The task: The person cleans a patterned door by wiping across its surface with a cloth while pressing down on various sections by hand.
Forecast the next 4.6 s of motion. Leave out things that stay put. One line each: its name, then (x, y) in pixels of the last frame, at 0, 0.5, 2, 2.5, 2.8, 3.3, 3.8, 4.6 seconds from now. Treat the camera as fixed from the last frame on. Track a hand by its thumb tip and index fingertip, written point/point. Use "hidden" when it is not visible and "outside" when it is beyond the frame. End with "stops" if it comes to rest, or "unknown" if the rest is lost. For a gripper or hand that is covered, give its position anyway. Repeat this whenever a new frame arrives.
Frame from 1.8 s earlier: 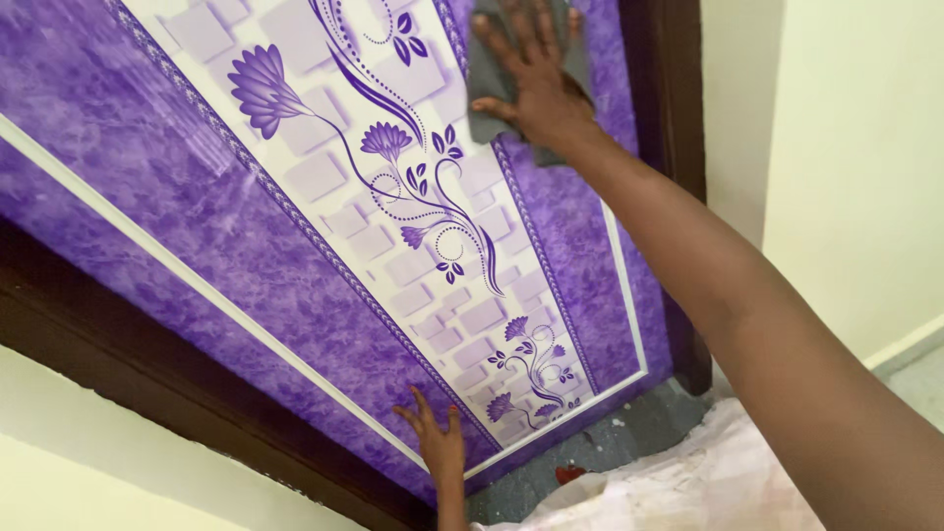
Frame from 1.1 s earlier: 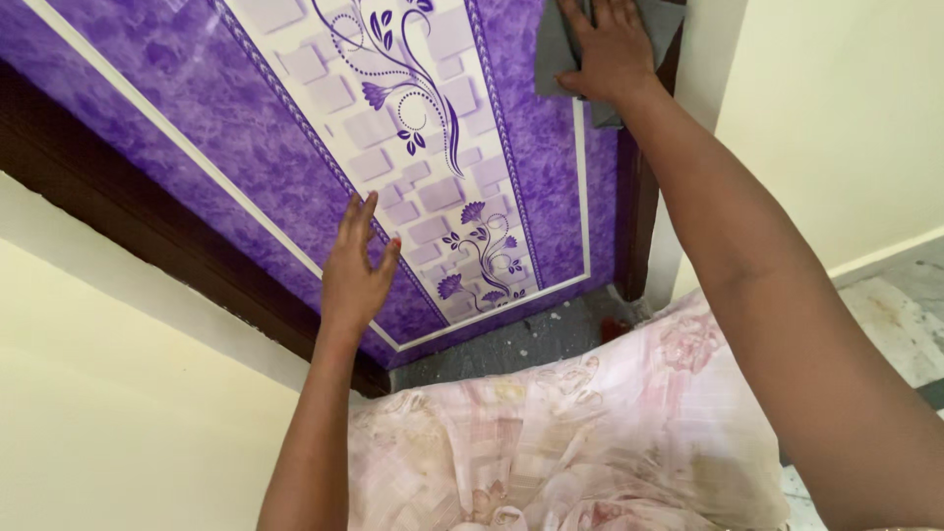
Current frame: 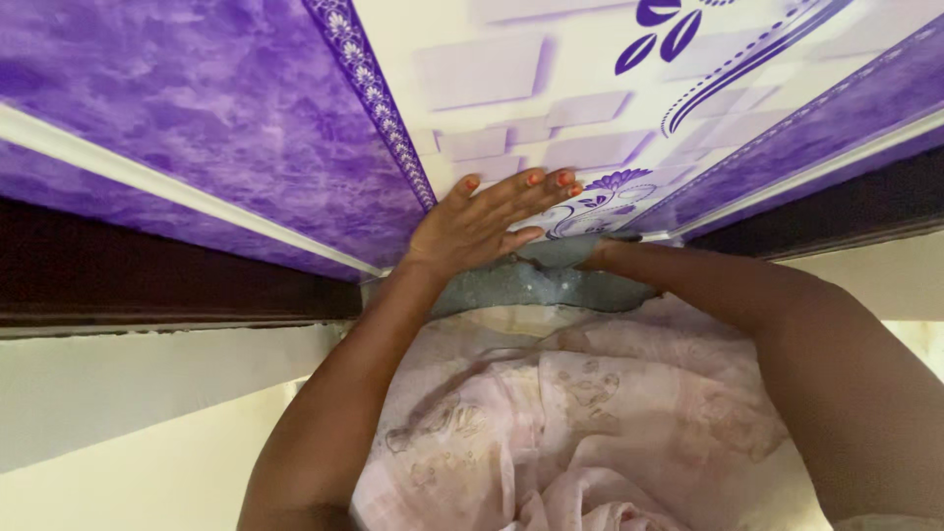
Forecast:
grey cleaning cloth: (568, 252) (619, 200) (584, 249) (791, 149) (537, 211) outside outside outside
left hand: (544, 231)/(572, 195) (546, 252)/(577, 191) (580, 236)/(610, 175) (473, 190)/(429, 128) (454, 196)/(415, 132) (463, 183)/(422, 109) (469, 186)/(403, 106) (929, 269)/outside
right hand: (519, 253)/(493, 237) (602, 217)/(568, 197) (537, 248)/(508, 222) (700, 166)/(759, 112) (529, 238)/(481, 229) unknown

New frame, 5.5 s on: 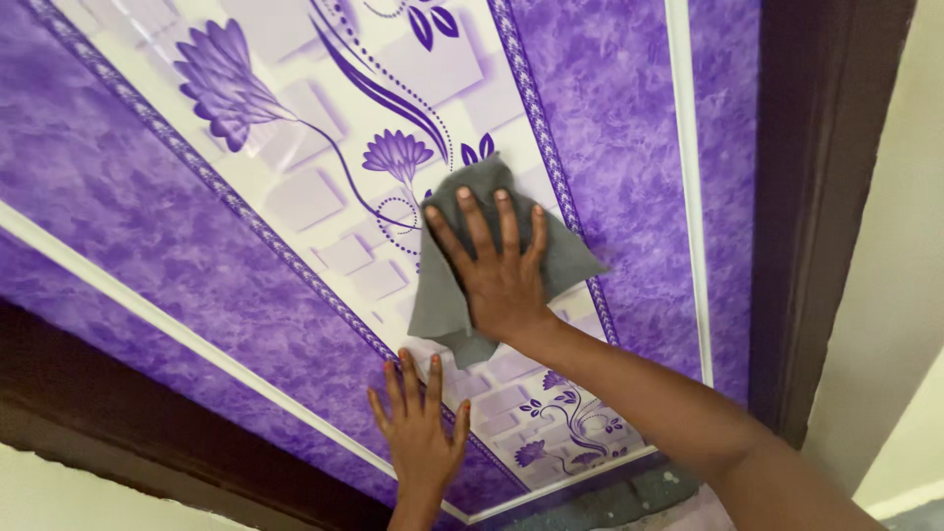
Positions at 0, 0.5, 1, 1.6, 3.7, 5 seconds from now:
grey cleaning cloth: (491, 258) (522, 269) (589, 209) (566, 209) hidden (476, 266)
left hand: (463, 402)/(432, 360) (470, 433)/(443, 404) (482, 420)/(453, 388) (488, 415)/(463, 390) (408, 321)/(359, 277) (482, 303)/(426, 261)
right hand: (437, 267)/(439, 209) (480, 275)/(466, 241) (532, 203)/(552, 149) (501, 200)/(542, 130) unknown

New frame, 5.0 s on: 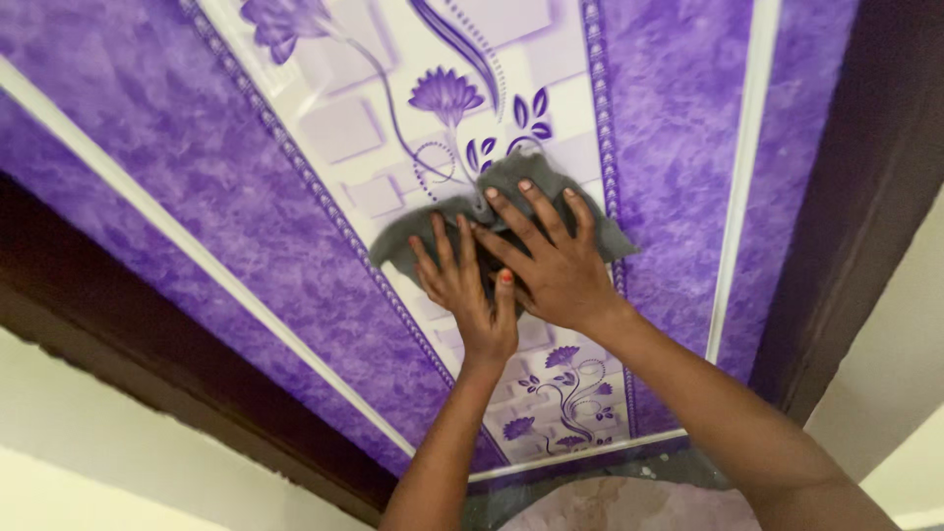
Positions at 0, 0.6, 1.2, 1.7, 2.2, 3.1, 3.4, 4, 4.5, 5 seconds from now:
grey cleaning cloth: (501, 236) (363, 296) (441, 285) (461, 288) (459, 291) (474, 295) (473, 288) (489, 230) (494, 266) (511, 276)
left hand: (503, 271)/(455, 223) (394, 274)/(329, 263) (517, 270)/(438, 224) (517, 295)/(463, 231) (518, 293)/(457, 230) (466, 273)/(445, 258) (460, 267)/(454, 259) (504, 278)/(466, 214) (519, 300)/(456, 219) (514, 308)/(490, 235)
right hand: (492, 272)/(477, 226) (451, 347)/(430, 324) (489, 293)/(478, 293) (492, 309)/(475, 260) (531, 364)/(541, 351) (542, 246)/(553, 240) (541, 259)/(542, 254) (517, 259)/(528, 192) (509, 285)/(544, 195) (543, 243)/(558, 185)

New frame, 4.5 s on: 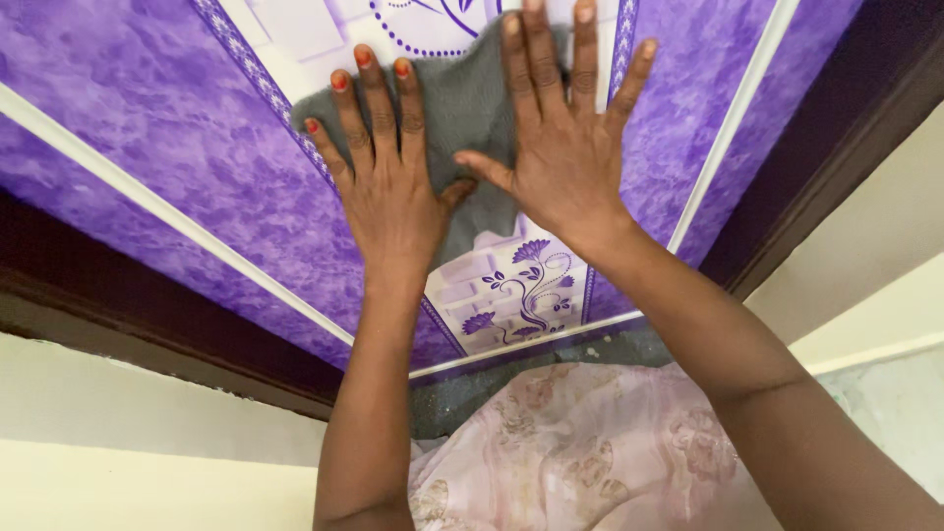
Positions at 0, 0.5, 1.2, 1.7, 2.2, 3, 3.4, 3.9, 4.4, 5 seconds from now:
grey cleaning cloth: (450, 140) (471, 152) (589, 36) outside outside outside (38, 89) (323, 229) outside (667, 208)
left hand: (479, 186)/(397, 68) (473, 195)/(443, 98) (439, 188)/(381, 74) (416, 140)/(339, 112) (402, 147)/(313, 81) (273, 140)/(213, 80) (249, 158)/(142, 83) (279, 142)/(205, 80) (404, 155)/(315, 98) (423, 154)/(342, 103)
right hand: (469, 164)/(513, 39) (511, 107)/(534, 19) (518, 73)/outside (283, 40)/outside unknown

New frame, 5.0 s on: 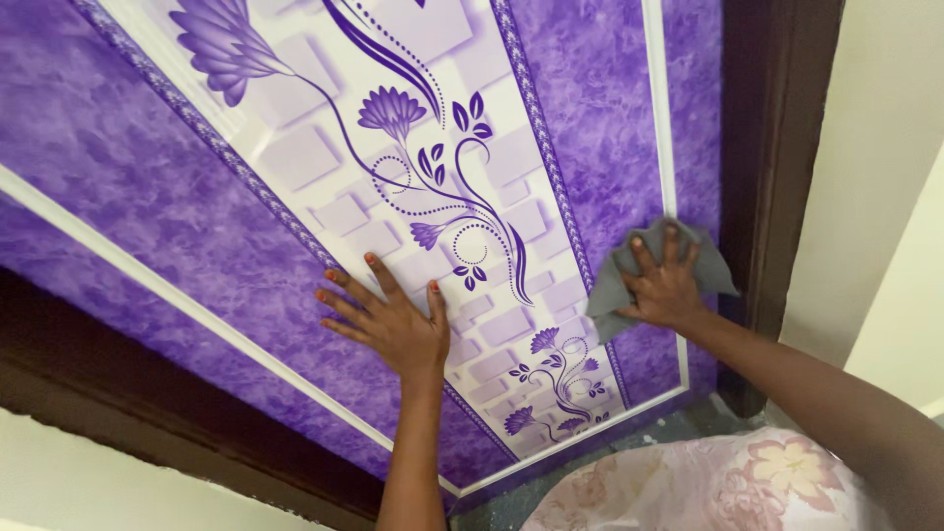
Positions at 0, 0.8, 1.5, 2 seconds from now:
grey cleaning cloth: (659, 277) (444, 286) (421, 251) (396, 114)
left hand: (431, 277)/(366, 255) (456, 299)/(394, 269) (492, 232)/(428, 200) (482, 129)/(439, 64)
right hand: (609, 307)/(610, 259) (430, 325)/(402, 287) (523, 207)/(510, 188) (530, 194)/(529, 191)

